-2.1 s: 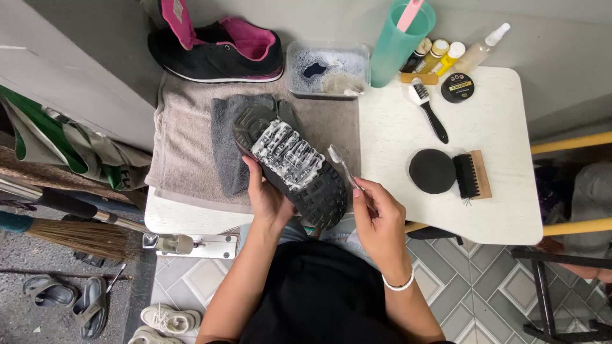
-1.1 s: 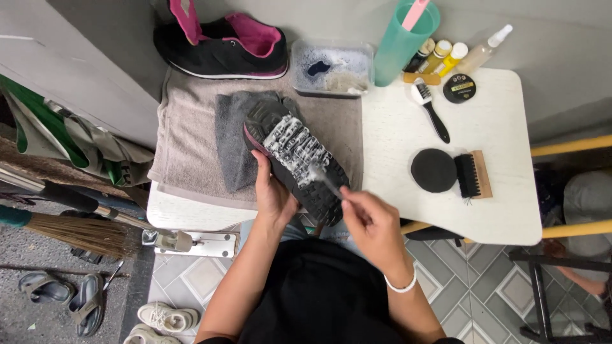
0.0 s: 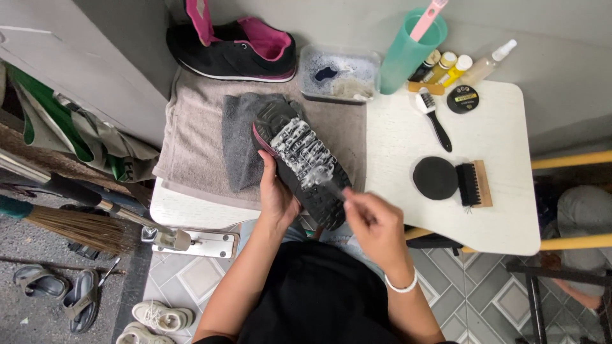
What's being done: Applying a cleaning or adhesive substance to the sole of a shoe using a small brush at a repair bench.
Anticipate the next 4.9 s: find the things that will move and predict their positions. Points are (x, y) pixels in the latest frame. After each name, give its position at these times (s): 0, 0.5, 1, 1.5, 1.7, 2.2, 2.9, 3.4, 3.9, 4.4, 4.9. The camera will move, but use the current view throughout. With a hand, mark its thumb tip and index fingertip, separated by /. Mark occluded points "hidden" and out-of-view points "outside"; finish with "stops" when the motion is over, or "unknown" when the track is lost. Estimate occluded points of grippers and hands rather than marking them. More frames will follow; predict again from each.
black and pink sneaker with foamy sole: (302, 164) (300, 166) (301, 165) (300, 168) (300, 171) (301, 174) (304, 178) (305, 178) (308, 181) stops
small gray toothbrush: (338, 192) (334, 187) (337, 177) (331, 176) (338, 170) (327, 180) (335, 157) (340, 155) (336, 149) (329, 147) (326, 162)
left hand: (257, 148)/(294, 140) (258, 146)/(293, 139) (257, 144)/(295, 138) (264, 146)/(291, 138) (260, 146)/(293, 140) (266, 145)/(299, 139) (278, 146)/(312, 144) (281, 144)/(313, 143) (284, 143)/(317, 145) (296, 143)/(317, 145) (286, 145)/(312, 147)
right hand: (347, 202)/(341, 202) (339, 196)/(337, 193) (346, 184)/(340, 181) (342, 189)/(336, 187) (349, 182)/(343, 180) (340, 196)/(334, 192) (350, 163)/(343, 162) (349, 160)/(345, 155) (349, 154)/(341, 144) (343, 153)/(338, 155) (339, 167)/(334, 171)

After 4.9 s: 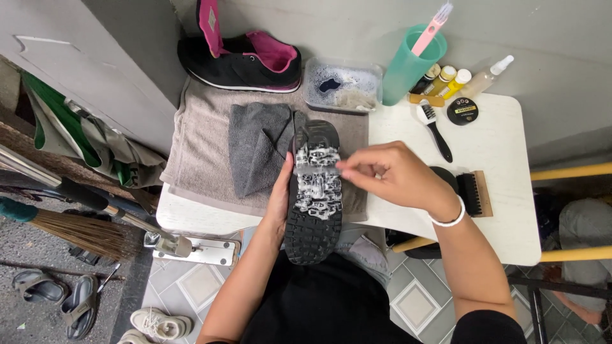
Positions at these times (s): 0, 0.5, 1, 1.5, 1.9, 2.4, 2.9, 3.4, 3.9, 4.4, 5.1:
small gray toothbrush: (332, 169) (355, 161) (341, 170) (327, 187) (348, 171) (343, 178) (333, 193) (345, 179) (332, 188) (347, 184) (335, 196)
left hand: (293, 152)/(318, 155) (280, 151)/(312, 151) (280, 151)/(297, 159) (286, 155)/(297, 163) (287, 155)/(297, 163) (288, 158)/(297, 163) (287, 153)/(296, 163) (285, 153)/(295, 163) (286, 153)/(297, 162) (282, 154)/(296, 162) (280, 153)/(296, 162)
right hand: (345, 174)/(340, 178) (367, 174)/(360, 165) (348, 182)/(344, 180) (336, 199)/(332, 196) (354, 182)/(347, 180) (349, 192)/(344, 191) (338, 204)/(333, 201) (352, 192)/(346, 191) (340, 203)/(335, 204) (353, 198)/(346, 198) (340, 210)/(334, 210)

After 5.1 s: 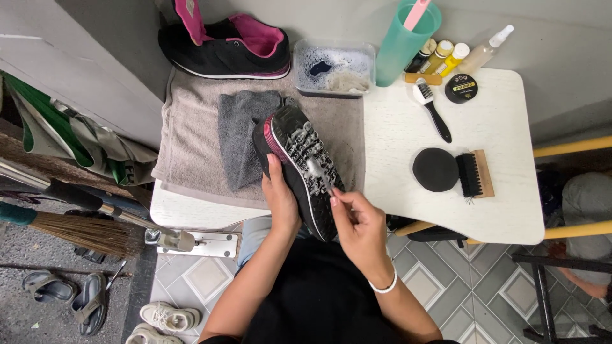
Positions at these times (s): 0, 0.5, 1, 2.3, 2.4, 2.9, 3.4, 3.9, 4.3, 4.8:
small gray toothbrush: (328, 186) (344, 187) (326, 190) (346, 109) (350, 118) (340, 137) (328, 174) (339, 182) (337, 185) (313, 200)
left hand: (269, 144)/(287, 153) (267, 144)/(287, 152) (267, 144)/(288, 152) (255, 142)/(282, 149) (255, 142)/(284, 146) (259, 131)/(291, 131) (265, 122)/(274, 126) (260, 122)/(272, 127) (259, 127)/(269, 127) (254, 146)/(277, 127)
right hand: (334, 201)/(328, 201) (352, 200)/(346, 198) (334, 203)/(328, 203) (352, 125)/(348, 117) (356, 135)/(353, 128) (350, 149)/(343, 142) (337, 187)/(331, 182) (348, 198)/(341, 194) (344, 202)/(340, 200) (325, 219)/(318, 207)

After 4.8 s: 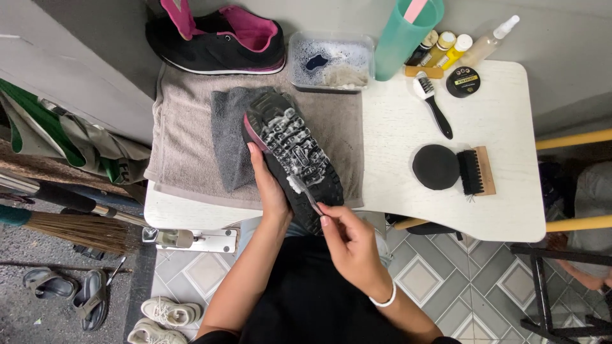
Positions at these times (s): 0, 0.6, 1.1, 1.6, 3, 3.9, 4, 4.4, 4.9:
small gray toothbrush: (313, 202) (310, 193) (317, 177) (314, 171) (322, 143) (346, 114) (345, 103) (346, 115) (336, 172)
left hand: (251, 147)/(275, 125) (249, 135)/(268, 124) (250, 135)/(270, 125) (249, 134)/(269, 126) (250, 136)/(276, 128) (251, 130)/(263, 125) (253, 129)/(262, 123) (250, 131)/(272, 126) (246, 138)/(274, 128)
right hand: (324, 221)/(317, 209) (320, 212)/(317, 206) (327, 198)/(322, 192) (325, 190)/(319, 188) (337, 160)/(330, 158) (357, 132)/(352, 122) (352, 122)/(348, 111) (356, 135)/(349, 129) (343, 185)/(340, 183)

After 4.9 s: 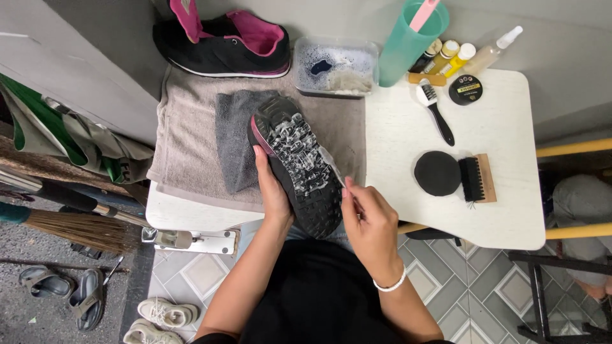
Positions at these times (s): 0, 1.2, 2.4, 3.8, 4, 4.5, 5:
black and pink sneaker with foamy sole: (297, 165) (301, 166) (302, 168) (301, 167) (295, 165) (286, 155) (283, 152)
left hand: (249, 141)/(277, 131) (257, 142)/(284, 136) (261, 142)/(277, 129) (261, 141)/(276, 129) (251, 149)/(273, 140) (247, 152)/(263, 146) (248, 153)/(254, 138)
right hand: (346, 189)/(343, 187) (354, 193)/(352, 196) (359, 187)/(353, 190) (354, 192)/(350, 198) (350, 193)/(346, 199) (338, 206)/(335, 208) (337, 194)/(332, 194)

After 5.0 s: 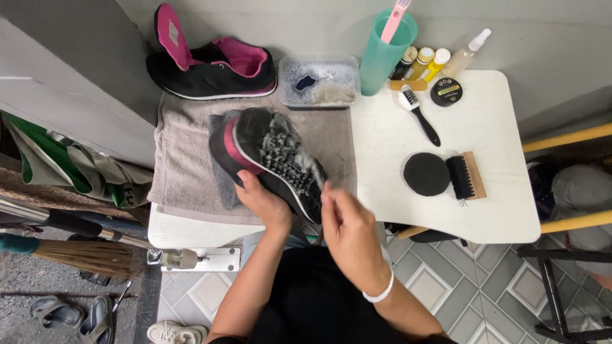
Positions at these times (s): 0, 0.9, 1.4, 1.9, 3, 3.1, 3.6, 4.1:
black and pink sneaker with foamy sole: (273, 164) (270, 167) (269, 166) (267, 166) (274, 174) (274, 177) (274, 177) (279, 178)
small gray toothbrush: (318, 178) (316, 180) (315, 180) (313, 187) (305, 200) (323, 183) (322, 185) (317, 185)
left hand: (239, 168)/(244, 154) (238, 180)/(246, 163) (237, 175)/(248, 160) (232, 176)/(247, 163) (233, 146)/(241, 139) (229, 144)/(238, 138) (228, 148)/(235, 140) (236, 152)/(248, 141)
right hand: (325, 200)/(321, 201) (321, 200)/(319, 205) (318, 203)/(316, 202) (318, 211)/(317, 212) (313, 213)/(313, 217) (333, 197)/(327, 203) (332, 202)/(325, 206) (324, 199)/(320, 199)

